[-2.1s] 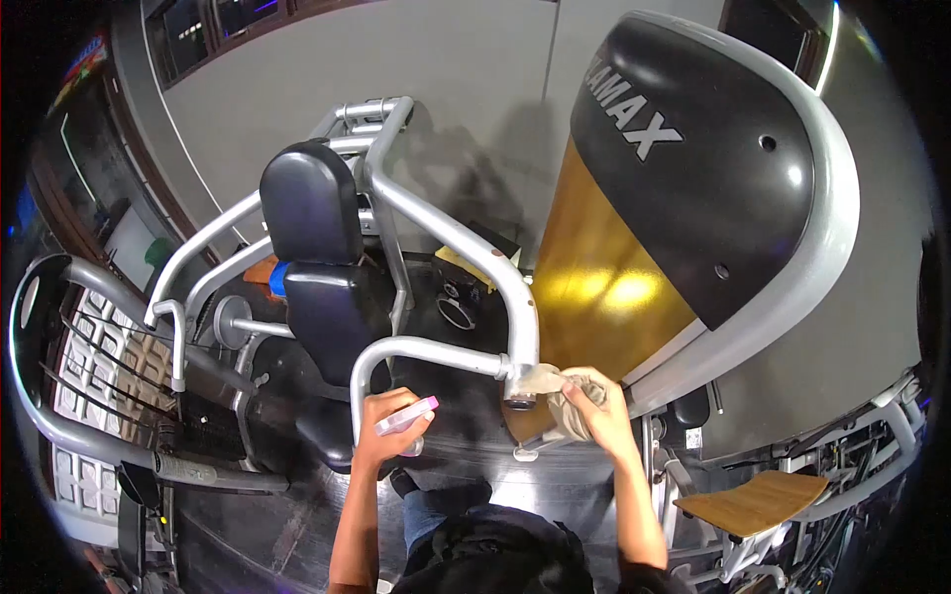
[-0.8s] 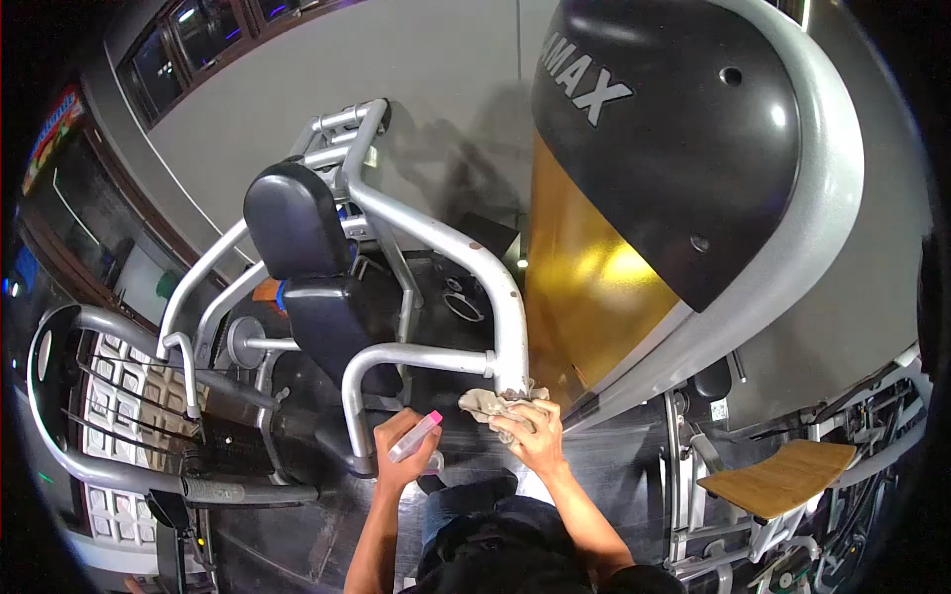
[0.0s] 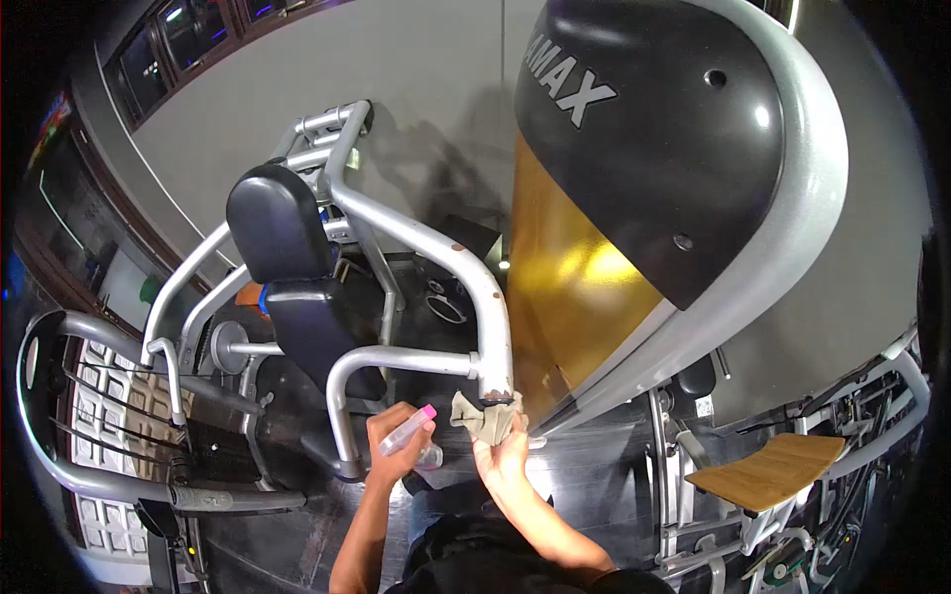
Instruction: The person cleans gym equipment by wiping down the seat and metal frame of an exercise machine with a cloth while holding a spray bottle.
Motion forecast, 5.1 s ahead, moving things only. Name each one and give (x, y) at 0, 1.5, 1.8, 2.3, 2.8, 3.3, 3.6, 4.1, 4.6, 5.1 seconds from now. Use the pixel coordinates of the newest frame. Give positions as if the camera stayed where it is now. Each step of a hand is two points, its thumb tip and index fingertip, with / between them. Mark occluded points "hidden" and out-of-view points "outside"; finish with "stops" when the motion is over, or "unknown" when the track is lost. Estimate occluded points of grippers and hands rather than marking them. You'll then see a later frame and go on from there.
clear spray bottle with pink nozzle: (413, 437) (416, 385) (411, 389) (411, 388) (415, 386) (415, 385) (418, 383) (415, 380) (401, 385) (333, 312)
beige cleaning cloth: (487, 419) (486, 370) (479, 406) (510, 359) (511, 429) (519, 375) (525, 394) (519, 332) (481, 313) (476, 343)
left hand: (432, 423)/(426, 425) (445, 362)/(437, 359) (444, 363)/(436, 359) (444, 364)/(439, 360) (448, 359)/(441, 358) (446, 358)/(439, 356) (446, 356)/(435, 358) (443, 353)/(435, 358) (441, 332)/(438, 348) (379, 252)/(402, 276)
right hand: (518, 403)/(506, 387) (497, 377)/(486, 352) (486, 412)/(482, 393) (511, 360)/(511, 341) (519, 393)/(500, 395) (511, 338)/(500, 333) (516, 381)/(518, 374) (510, 329)/(513, 310) (492, 328)/(480, 306) (482, 344)/(480, 340)

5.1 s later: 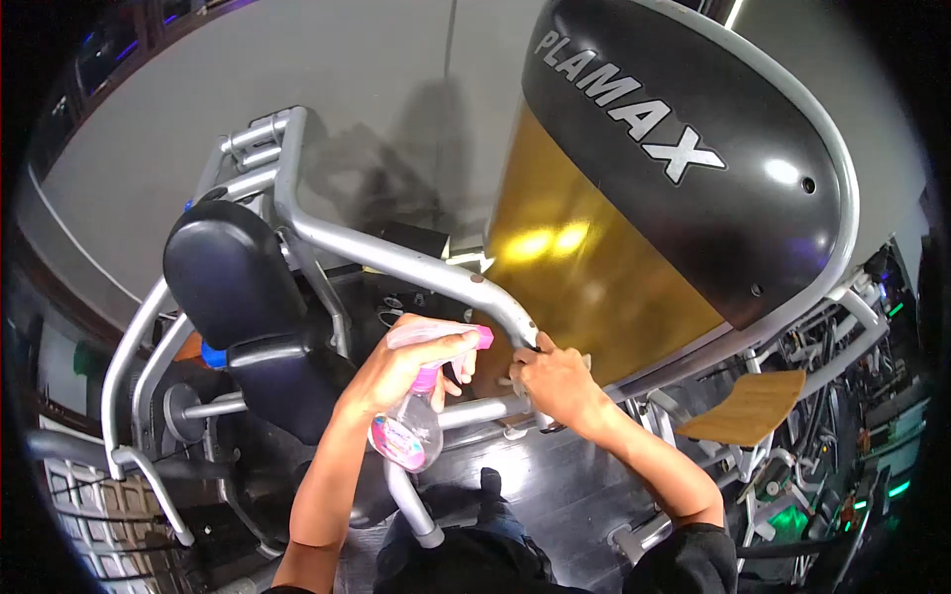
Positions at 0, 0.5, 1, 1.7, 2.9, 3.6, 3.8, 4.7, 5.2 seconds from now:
clear spray bottle with pink nozzle: (416, 407) (404, 342) (428, 317) (442, 315) (427, 318) (418, 316) (401, 310) (380, 293) (378, 293)
beige cleaning cloth: (523, 377) (556, 376) (521, 328) (548, 322) (505, 291) (496, 292) (510, 309) (538, 361) (532, 314)
left hand: (470, 325)/(484, 341) (459, 294)/(457, 314) (465, 306)/(471, 307) (469, 308)/(465, 315) (462, 303)/(470, 304) (454, 289)/(469, 286) (448, 281)/(462, 289) (411, 267)/(427, 274) (415, 272)/(410, 284)
right hand: (531, 377)/(525, 373) (514, 379)/(515, 373) (531, 340)/(519, 319) (545, 328)/(545, 307) (508, 299)/(504, 278) (505, 308)/(491, 288) (520, 342)/(504, 327) (501, 371)/(500, 363) (542, 321)/(553, 309)

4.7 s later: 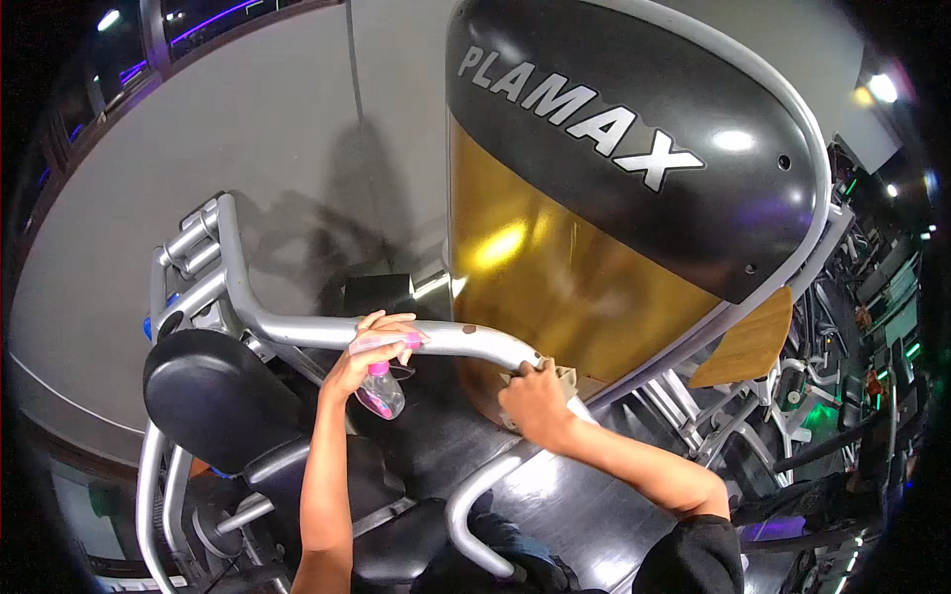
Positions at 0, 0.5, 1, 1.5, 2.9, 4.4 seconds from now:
clear spray bottle with pink nozzle: (380, 379) (378, 378) (383, 375) (380, 376) (344, 377) (324, 353)
beige cleaning cloth: (553, 386) (531, 343) (474, 316) (490, 336) (501, 362) (440, 309)
left hand: (403, 344)/(419, 343) (408, 347)/(405, 358) (419, 358)/(421, 356) (418, 359)/(422, 350) (376, 346)/(381, 337) (361, 331)/(372, 325)
right hand: (521, 408)/(517, 399) (544, 348)/(549, 331) (482, 315)/(472, 310) (495, 347)/(499, 325) (491, 373)/(485, 365) (420, 314)/(433, 313)

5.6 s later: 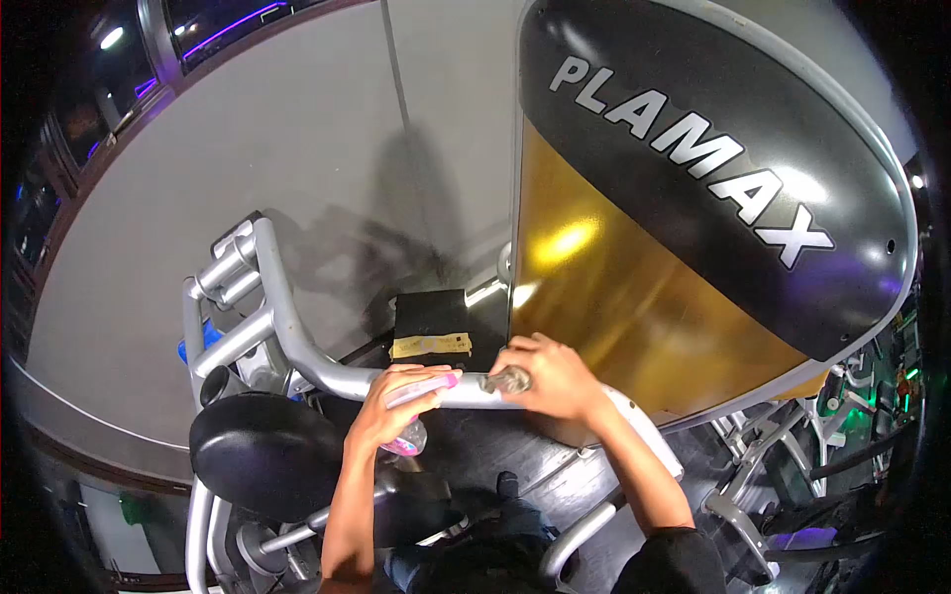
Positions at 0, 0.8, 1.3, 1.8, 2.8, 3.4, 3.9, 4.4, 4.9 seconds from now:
clear spray bottle with pink nozzle: (407, 417) (407, 418) (406, 421) (408, 422) (368, 422) (365, 415) (366, 409) (363, 402) (358, 416)
beige cleaning cloth: (508, 382) (517, 386) (536, 463) (487, 431) (506, 418) (436, 380) (446, 357) (500, 362) (426, 356)
left hand: (442, 393)/(452, 374) (440, 395)/(453, 384) (440, 401)/(451, 388) (446, 406)/(453, 388) (382, 384)/(400, 383) (367, 375)/(386, 392) (370, 374)/(394, 380) (368, 368)/(388, 384) (353, 379)/(378, 395)
right hand: (506, 392)/(502, 372) (483, 428)/(483, 421) (525, 437)/(522, 429) (509, 397)/(484, 401) (522, 392)/(504, 377) (446, 383)/(428, 369) (439, 368)/(436, 355) (480, 373)/(491, 375) (411, 364)/(420, 358)

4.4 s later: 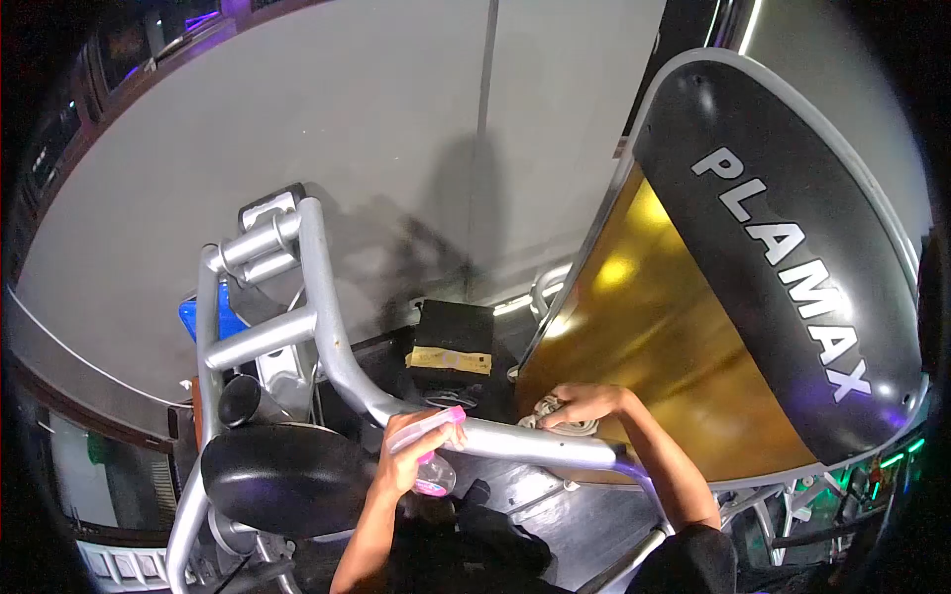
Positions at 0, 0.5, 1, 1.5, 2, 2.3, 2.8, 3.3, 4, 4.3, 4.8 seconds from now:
clear spray bottle with pink nozzle: (429, 454) (424, 469) (426, 491) (409, 504) (402, 518) (400, 524) (388, 536) (378, 545) (358, 530) (356, 533) (357, 545)
beige cleaning cloth: (557, 417) (493, 405) (527, 427) (442, 417) (526, 444) (441, 432) (509, 454) (480, 455) (430, 443) (458, 457) (408, 423)
left hand: (445, 422)/(457, 436) (427, 432)/(445, 447) (460, 460)/(443, 468) (434, 477)/(437, 483) (434, 494)/(437, 498) (427, 499)/(434, 503) (382, 512)/(400, 494) (379, 518)/(394, 501) (372, 505)/(378, 501) (373, 509)/(382, 508) (376, 507)/(383, 507)
right hand: (539, 428)/(542, 426) (481, 416)/(481, 403) (524, 439)/(521, 417) (453, 425)/(435, 402) (538, 465)/(520, 441) (454, 453)/(436, 436) (509, 471)/(488, 455) (480, 480)/(471, 464) (430, 458)/(422, 451) (486, 456)/(457, 458) (410, 430)/(409, 406)

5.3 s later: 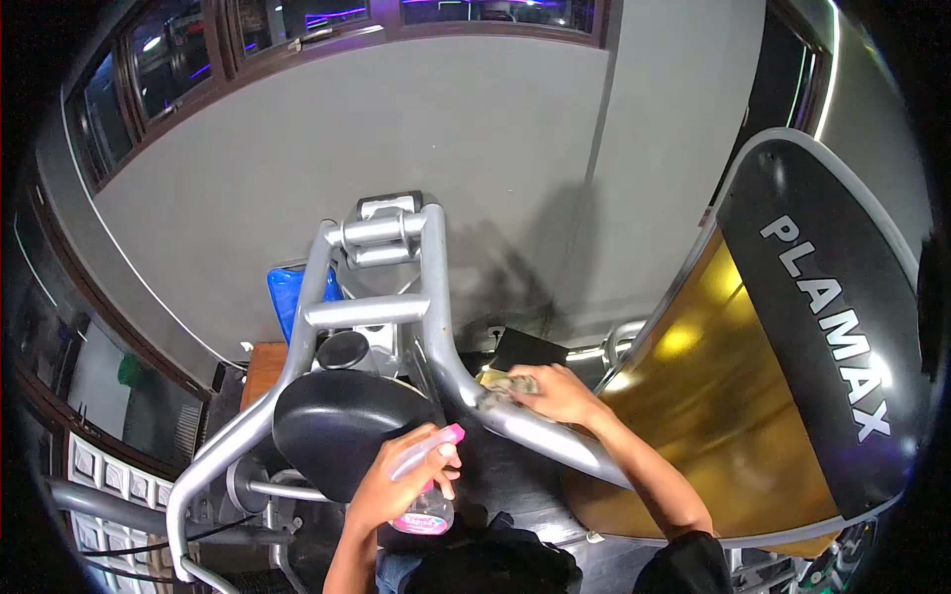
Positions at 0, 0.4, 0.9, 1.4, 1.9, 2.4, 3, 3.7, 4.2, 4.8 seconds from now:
clear spray bottle with pink nozzle: (423, 484) (405, 480) (410, 471) (411, 467) (407, 469) (408, 467) (409, 472) (297, 293) (349, 303) (318, 302)
beige cleaning cloth: (508, 389) (527, 400) (509, 423) (518, 394) (486, 407) (435, 373) (426, 361) (449, 366) (459, 370) (430, 362)
left hand: (450, 446)/(455, 456) (430, 443)/(436, 452) (425, 441)/(430, 457) (428, 436)/(434, 453) (422, 435)/(432, 451) (419, 427)/(433, 448) (422, 420)/(436, 442) (424, 277)/(373, 300) (438, 315)/(404, 316) (405, 273)/(380, 293)
right hand: (506, 394)/(508, 379) (509, 395)/(519, 395) (486, 395)/(484, 409) (494, 379)/(491, 389) (490, 414)/(478, 398) (437, 377)/(428, 362) (436, 366)/(425, 352) (460, 363)/(445, 353) (473, 376)/(445, 363) (431, 362)/(424, 354)

